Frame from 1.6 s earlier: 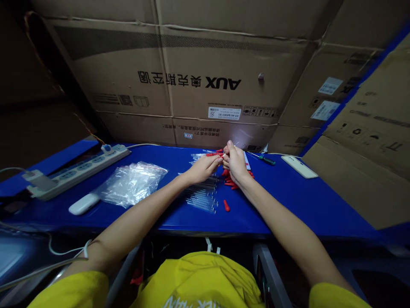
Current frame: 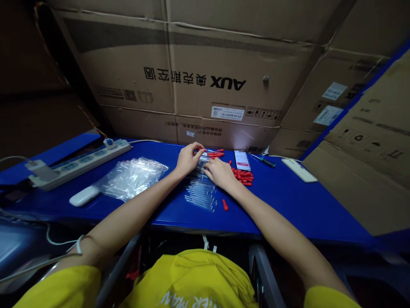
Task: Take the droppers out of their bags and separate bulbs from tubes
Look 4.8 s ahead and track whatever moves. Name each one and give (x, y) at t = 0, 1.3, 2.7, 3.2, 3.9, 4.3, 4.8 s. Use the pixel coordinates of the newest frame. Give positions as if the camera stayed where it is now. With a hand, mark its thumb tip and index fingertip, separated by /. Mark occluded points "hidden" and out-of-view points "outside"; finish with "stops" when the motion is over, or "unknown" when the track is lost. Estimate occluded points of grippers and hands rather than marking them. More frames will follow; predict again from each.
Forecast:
left hand: (204, 150)/(204, 151) (204, 157)/(206, 158) (210, 160)/(211, 162) (209, 158)/(208, 163) (207, 158)/(209, 158) (208, 163)/(209, 163) (208, 167)/(209, 168)
right hand: (204, 171)/(205, 169) (222, 165)/(226, 165) (214, 158)/(216, 157) (222, 153)/(222, 154) (229, 162)/(229, 163) (227, 164)/(228, 166) (220, 162)/(219, 158)

